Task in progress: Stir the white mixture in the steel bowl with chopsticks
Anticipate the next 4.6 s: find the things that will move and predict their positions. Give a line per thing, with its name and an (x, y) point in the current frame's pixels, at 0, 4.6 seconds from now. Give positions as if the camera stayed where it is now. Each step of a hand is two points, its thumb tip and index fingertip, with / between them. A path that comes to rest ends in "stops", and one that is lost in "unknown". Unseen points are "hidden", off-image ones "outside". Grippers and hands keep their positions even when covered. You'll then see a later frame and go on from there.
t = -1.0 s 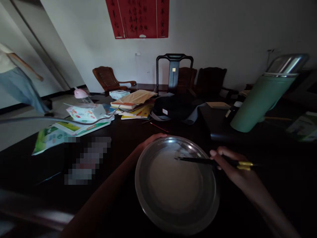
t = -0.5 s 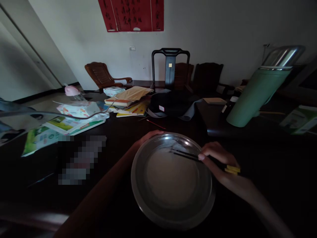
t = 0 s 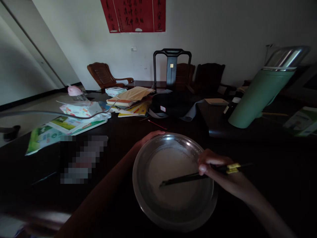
pair of black chopsticks with gold ends: (201, 176) (221, 170)
left hand: (158, 144)/(163, 134) (106, 152)/(114, 150)
right hand: (201, 165)/(204, 176) (212, 161)/(214, 178)

